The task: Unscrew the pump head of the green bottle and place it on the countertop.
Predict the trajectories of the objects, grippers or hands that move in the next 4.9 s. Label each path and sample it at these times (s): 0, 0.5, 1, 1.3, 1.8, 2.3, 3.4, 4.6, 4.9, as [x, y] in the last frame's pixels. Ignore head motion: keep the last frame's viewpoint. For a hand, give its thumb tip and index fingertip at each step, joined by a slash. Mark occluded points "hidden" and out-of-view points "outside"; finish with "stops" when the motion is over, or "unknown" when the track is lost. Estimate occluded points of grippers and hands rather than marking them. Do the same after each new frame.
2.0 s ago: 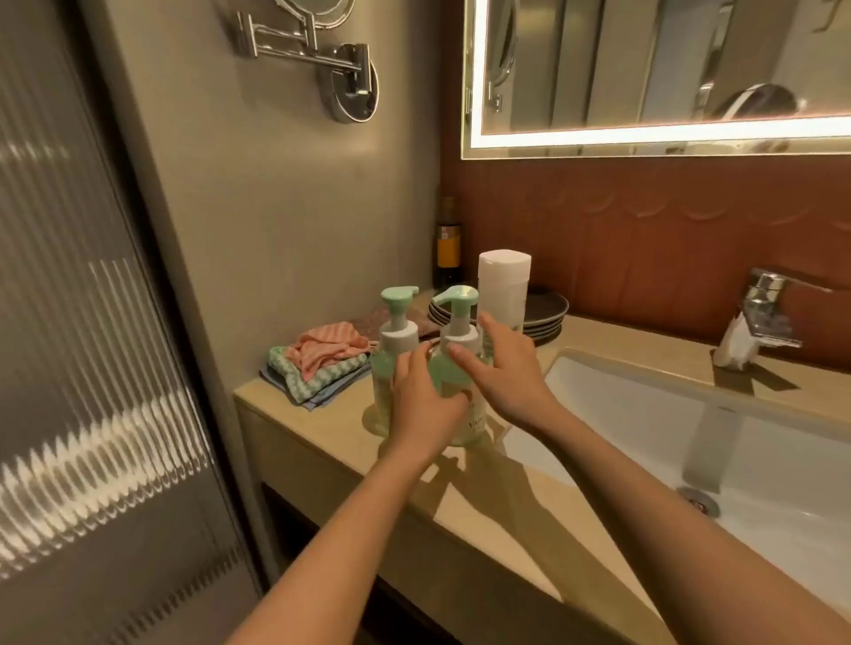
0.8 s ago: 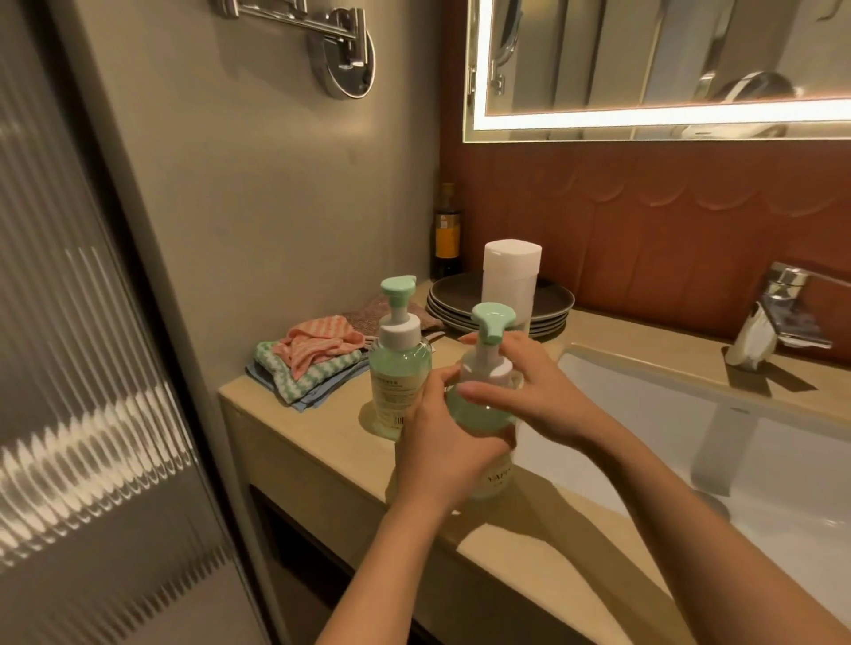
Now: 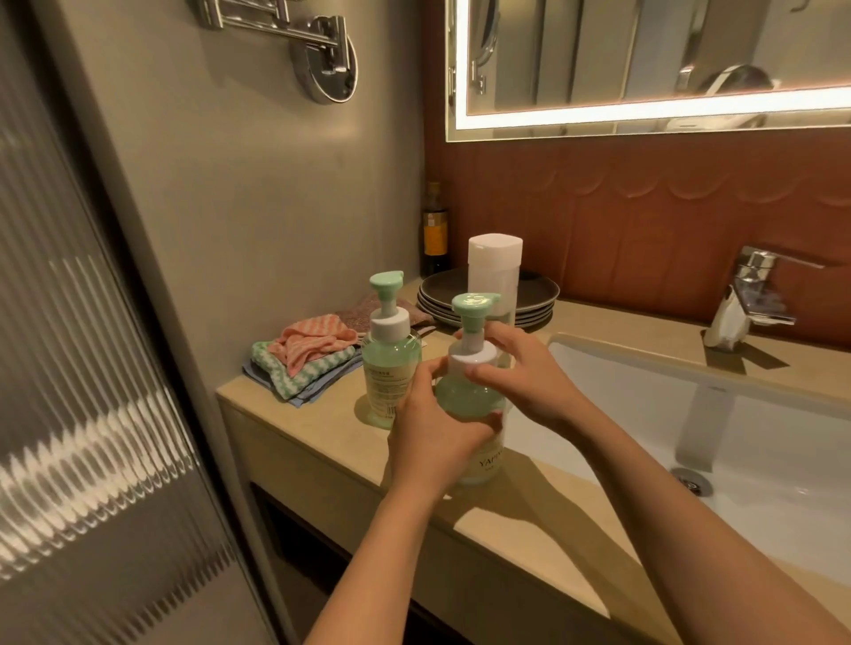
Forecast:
green translucent bottle: [472, 423] [471, 421] [470, 422] [470, 422] [472, 417] [470, 414] [445, 413] [430, 406] [434, 408]
green and white pump head: [473, 332] [473, 332] [472, 334] [476, 333] [497, 290] [582, 243] [519, 330] [394, 337] [394, 337]
left hand: [499, 415]/[459, 358] [498, 418]/[459, 358] [495, 419]/[459, 361] [494, 416]/[459, 357] [494, 416]/[455, 356] [501, 409]/[455, 354] [480, 415]/[437, 361] [470, 425]/[422, 365] [472, 420]/[423, 362]
right hand: [447, 365]/[455, 335] [431, 368]/[451, 331] [425, 371]/[460, 326] [442, 367]/[451, 339] [450, 311]/[478, 286] [544, 246]/[550, 247] [496, 354]/[510, 320] [444, 361]/[444, 349] [454, 345]/[447, 329]

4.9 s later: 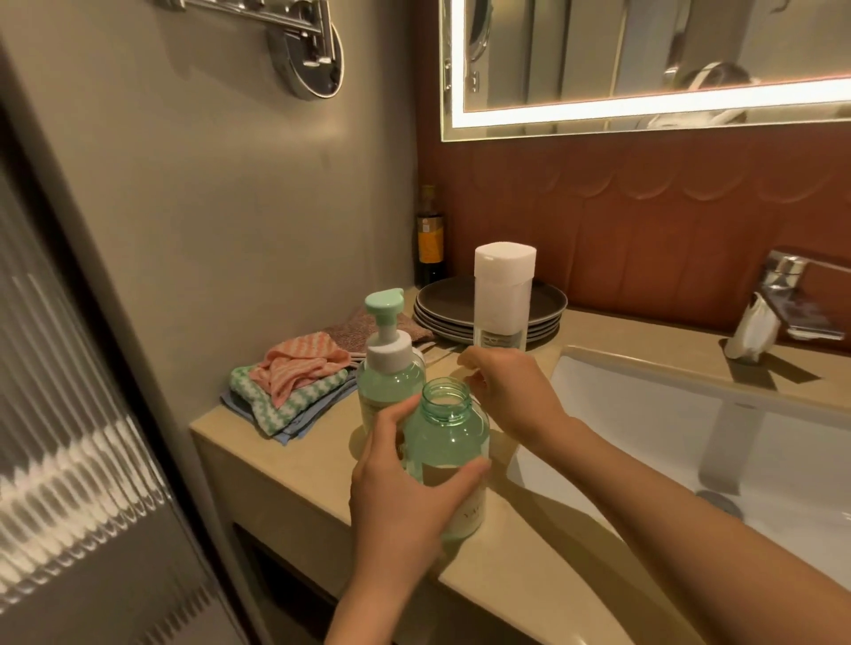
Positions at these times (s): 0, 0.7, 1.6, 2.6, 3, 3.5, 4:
green translucent bottle: [447, 455] [475, 438] [458, 400] hidden hidden hidden hidden
green translucent bottle: [388, 400] [388, 400] [393, 415] [434, 459] stops
green and white pump head: [387, 331] [387, 331] [383, 335] [428, 374] stops
left hand: [493, 468]/[431, 399] [490, 463]/[441, 368] [424, 397]/[368, 353] [454, 439]/[401, 400] [474, 444]/[410, 412] [471, 446]/[405, 403] [473, 444]/[410, 411]
right hand: [462, 370]/[453, 351] [446, 438]/[474, 361] [433, 386]/[465, 324] [374, 397]/[444, 380] [394, 408]/[408, 373] [396, 418]/[415, 366] [389, 408]/[410, 370]

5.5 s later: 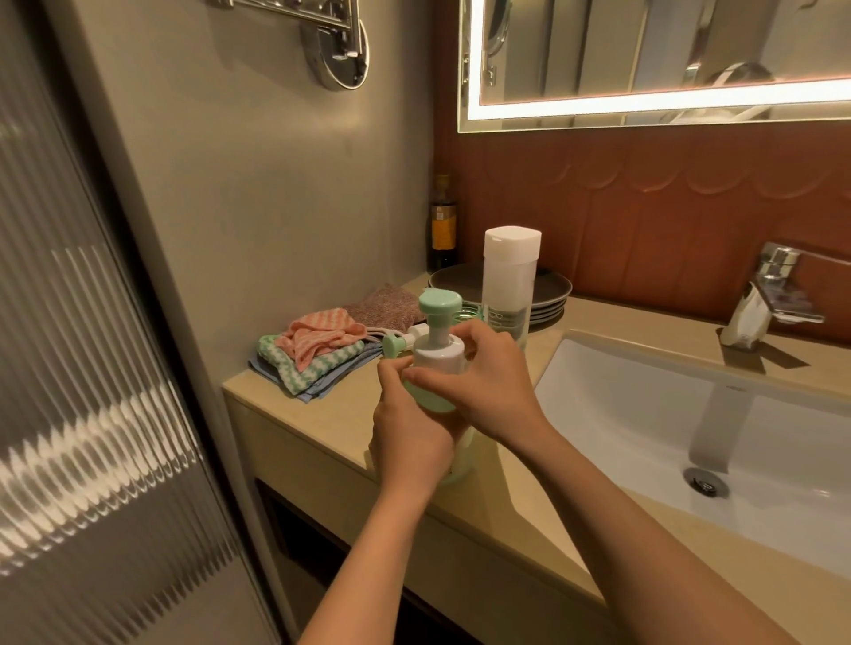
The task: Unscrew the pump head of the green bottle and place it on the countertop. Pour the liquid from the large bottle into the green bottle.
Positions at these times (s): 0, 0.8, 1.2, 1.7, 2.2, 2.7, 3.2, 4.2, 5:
green translucent bottle: hidden [470, 357] [470, 357] [470, 357] [454, 348] [394, 366] stops
green translucent bottle: [439, 415] [439, 410] [441, 411] [439, 410] [439, 410] [437, 411] [436, 408] [438, 405] [455, 401]
green and white pump head: [439, 332] [556, 280] [634, 305] [589, 355] [518, 367] [483, 346] [457, 332] hidden [453, 337]
left hand: [465, 403]/[422, 369] [487, 396]/[423, 362] [490, 398]/[424, 363] [489, 397]/[425, 363] [489, 399]/[425, 364] [488, 400]/[424, 362] [490, 401]/[429, 367] [498, 403]/[431, 370] [509, 398]/[442, 360]
right hand: [401, 366]/[434, 334] [513, 292]/[516, 281] [605, 292]/[612, 298] [543, 342]/[569, 350] [480, 355]/[485, 364] [448, 358]/[463, 340] [452, 359]/[459, 317] [459, 372]/[443, 327] [482, 323]/[519, 296]

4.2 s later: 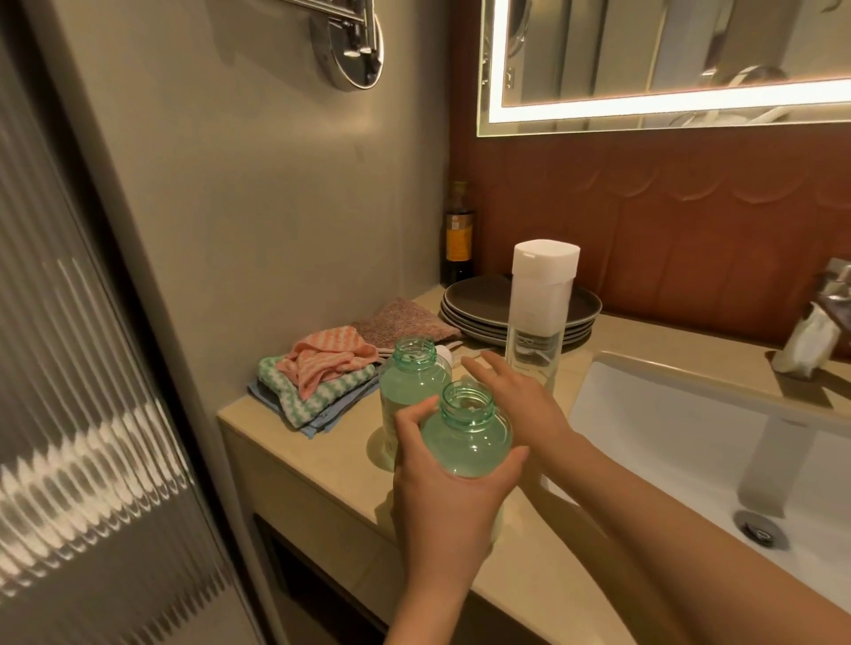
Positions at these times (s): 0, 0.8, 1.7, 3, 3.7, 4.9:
green translucent bottle: [467, 459] [487, 453] [503, 432] [508, 446] stops
large frosted bottle: [537, 332] [534, 340] [638, 415] [615, 493] [629, 498] [628, 496]
white bottle cap: [545, 261] [543, 262] [673, 298] [641, 375] [648, 376] [687, 402]
left hand: [539, 457]/[458, 415] [551, 450]/[471, 402] [564, 438]/[439, 359] [729, 526]/[586, 385] [719, 514]/[626, 435] [727, 527]/[616, 431]
right hand: [482, 404]/[463, 352] [507, 348]/[547, 318] [611, 438]/[652, 374] [778, 420]/[714, 301] [582, 377]/[564, 363] [637, 384]/[598, 349]

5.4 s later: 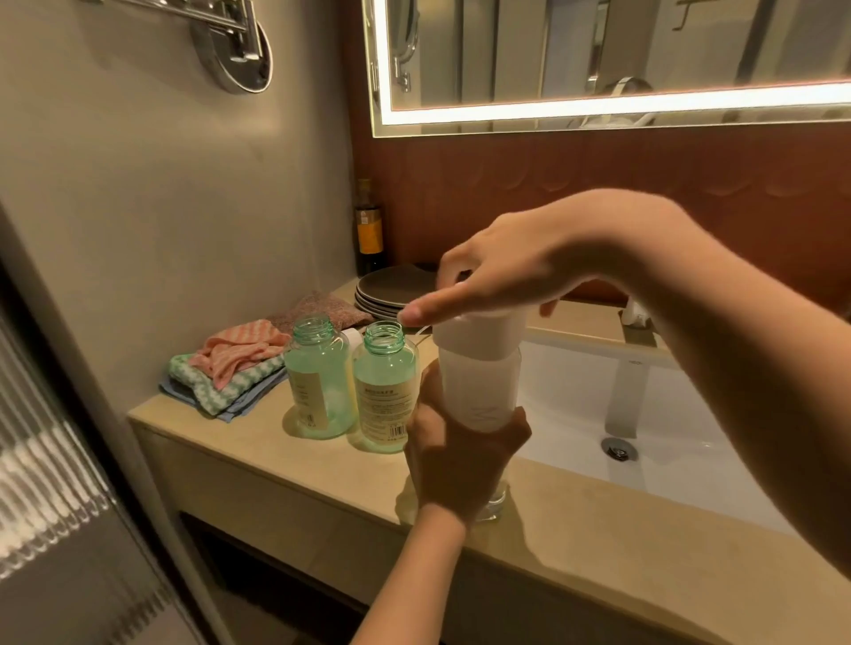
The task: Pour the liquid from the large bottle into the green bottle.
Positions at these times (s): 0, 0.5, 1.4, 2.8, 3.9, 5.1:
green translucent bottle: [386, 388] [386, 388] [386, 388] hidden [390, 382] [409, 398]
large frosted bottle: [480, 412] [478, 412] [464, 418] [418, 409] [474, 330] [480, 328]
white bottle cap: [480, 326] [481, 318] [520, 366] hidden [427, 370] hidden
left hand: [540, 420]/[482, 358] [539, 423]/[480, 365] [515, 429]/[469, 366] [478, 419]/[404, 328] [423, 379]/[350, 315] [448, 419]/[388, 354]
right hand: [410, 341]/[462, 330] [403, 332]/[432, 314] [491, 368]/[508, 344] [462, 461]/[432, 328] [440, 377]/[480, 254] [482, 373]/[457, 287]

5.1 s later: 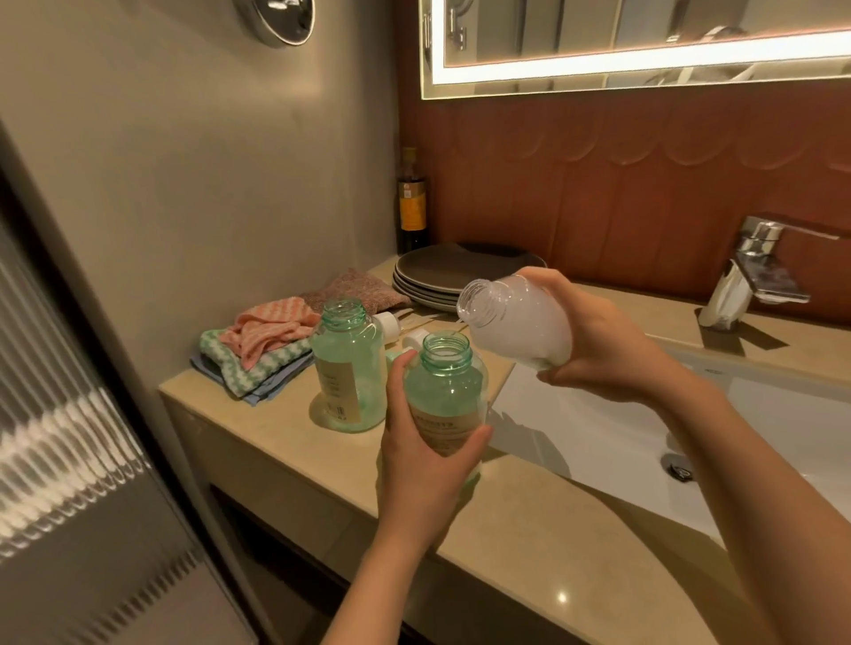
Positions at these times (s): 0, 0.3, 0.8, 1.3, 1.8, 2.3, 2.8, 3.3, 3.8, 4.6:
large frosted bottle: [536, 326] [545, 315] [555, 313] [560, 311] [568, 303] [570, 302] stops
right hand: [533, 379]/[512, 275] [548, 365]/[518, 264] [563, 348]/[521, 264] [562, 338]/[517, 262] [569, 328]/[516, 258] [567, 324]/[516, 256] [568, 322]/[514, 255] [571, 319]/[514, 254] [575, 318]/[515, 256] [579, 317]/[514, 253]

